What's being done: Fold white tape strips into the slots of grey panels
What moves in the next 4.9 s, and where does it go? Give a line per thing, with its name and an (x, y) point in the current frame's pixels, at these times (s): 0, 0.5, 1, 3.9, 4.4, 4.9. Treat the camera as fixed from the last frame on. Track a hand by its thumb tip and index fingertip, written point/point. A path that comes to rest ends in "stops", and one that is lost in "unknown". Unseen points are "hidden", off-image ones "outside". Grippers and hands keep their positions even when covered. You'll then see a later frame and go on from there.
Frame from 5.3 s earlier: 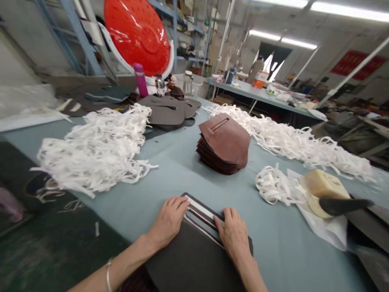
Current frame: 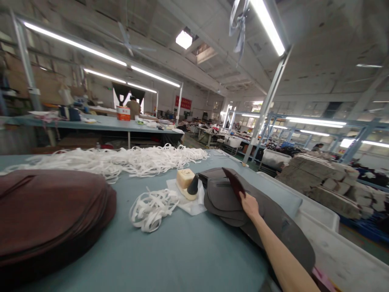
grey slotted panel: (235, 185) (216, 232) outside outside stops
small bundle of white tape strips: (152, 208) (152, 208) (152, 208) (152, 208) (154, 202) (163, 197)
white tape strip: hidden hidden hidden hidden (128, 203) (93, 253)
right hand: (241, 194)/(244, 194) (205, 285)/(205, 257) (161, 287)/(172, 265) (162, 259)/(163, 250) (143, 220)/(141, 210) (154, 213)/(156, 206)

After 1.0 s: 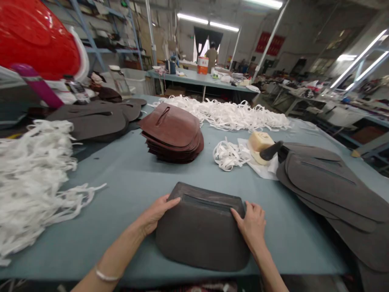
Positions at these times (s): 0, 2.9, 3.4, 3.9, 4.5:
grey slotted panel: (202, 230) (191, 229) stops
small bundle of white tape strips: (230, 154) (230, 154) (233, 151) (240, 151) hidden
white tape strip: hidden hidden (219, 143) (207, 164) (169, 185)
right hand: (236, 207)/(244, 201) (239, 192)/(239, 187) (224, 161)/(222, 153) (231, 159)/(232, 155) unknown

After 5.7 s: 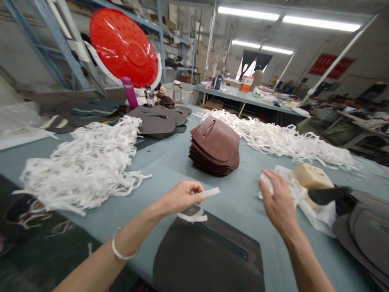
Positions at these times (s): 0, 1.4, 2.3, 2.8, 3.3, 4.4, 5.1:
white tape strip: (198, 203) (210, 220) (197, 221) (212, 230) (234, 237) (220, 223) (222, 226)
white tape strip: hidden hidden hidden (167, 184) (109, 254) stops
left hand: (207, 197)/(204, 201) (226, 262)/(224, 231) (189, 197)/(188, 201) (166, 174)/(164, 177) (111, 207)/(108, 200) (193, 207)/(189, 211) (194, 207)/(190, 211)
right hand: (261, 182)/(264, 170) (225, 218)/(220, 228) (204, 241)/(202, 242) (237, 252)/(235, 257) (241, 252)/(235, 255) (256, 242)/(253, 248) (257, 243)/(255, 250)

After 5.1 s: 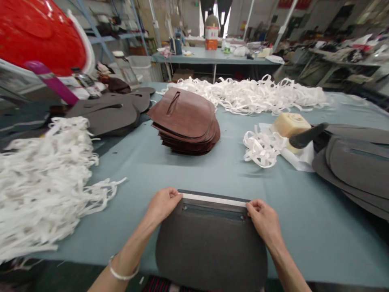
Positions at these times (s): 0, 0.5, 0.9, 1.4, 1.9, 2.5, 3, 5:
grey slotted panel: (211, 243) (211, 243) (211, 243) (211, 243) (185, 234) (187, 233) (188, 239) (185, 225)
white tape strip: (214, 200) (213, 199) (198, 192) (208, 190) (209, 194) (214, 193) (222, 198) (211, 194)
left hand: (181, 194)/(178, 199) (180, 193)/(178, 193) (190, 209)/(198, 197) (175, 201)/(182, 201) (174, 195)/(171, 181) (170, 194)/(170, 186) (169, 196)/(173, 194) (136, 201)/(142, 194)
right hand: (249, 203)/(248, 210) (249, 205)/(248, 204) (218, 205)/(216, 205) (189, 188)/(192, 188) (187, 189)/(187, 187) (184, 189)/(180, 184) (179, 195)/(174, 193) (196, 202)/(205, 199)

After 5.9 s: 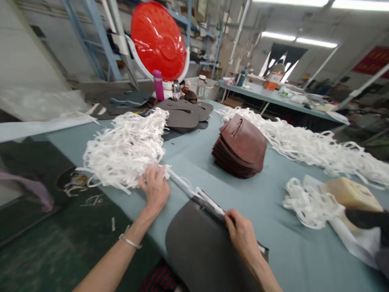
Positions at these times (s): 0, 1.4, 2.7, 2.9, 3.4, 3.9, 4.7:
narrow white tape strip: (204, 199) (247, 232) (230, 218) (228, 261) (247, 248) (235, 241) (235, 238)
few loose white tape strips: (175, 177) (186, 175) (195, 171) (175, 170) stops
left hand: (165, 179)/(167, 168) (248, 232)/(245, 235) (201, 169)/(200, 168) (173, 154)/(177, 148) (241, 241)/(235, 252) (216, 223)/(212, 230) (210, 212)/(209, 215)
right hand: (227, 215)/(225, 221) (256, 244)/(252, 251) (256, 255)/(252, 263) (254, 255)/(247, 256) (270, 266)/(262, 260) (264, 260)/(256, 251) (265, 266)/(262, 275)

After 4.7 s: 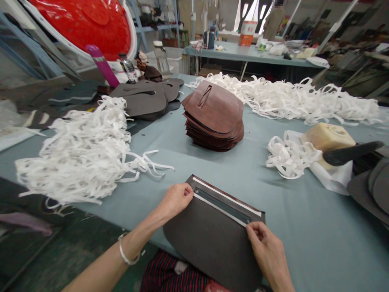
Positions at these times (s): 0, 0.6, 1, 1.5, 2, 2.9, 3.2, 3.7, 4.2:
grey slotted panel: (213, 235) (213, 235) (213, 235) (213, 235) (213, 235) (203, 218) stops
narrow white tape strip: (219, 210) (222, 209) (222, 209) (221, 209) (220, 209) (204, 192) (216, 203) (209, 199) (219, 205)
left hand: (191, 193)/(193, 196) (194, 194)/(196, 194) (199, 215)/(207, 201) (215, 225)/(217, 206) (209, 206)/(209, 195) (186, 187)/(187, 186) (185, 189)/(194, 178) (188, 190)/(196, 184) (193, 196)/(200, 190)
right hand: (249, 226)/(248, 233) (249, 224)/(250, 233) (255, 228)/(254, 234) (255, 230)/(254, 231) (243, 223)/(236, 224) (214, 196)/(213, 199) (197, 185)/(191, 183) (230, 221)/(221, 211) (204, 198)/(200, 192)

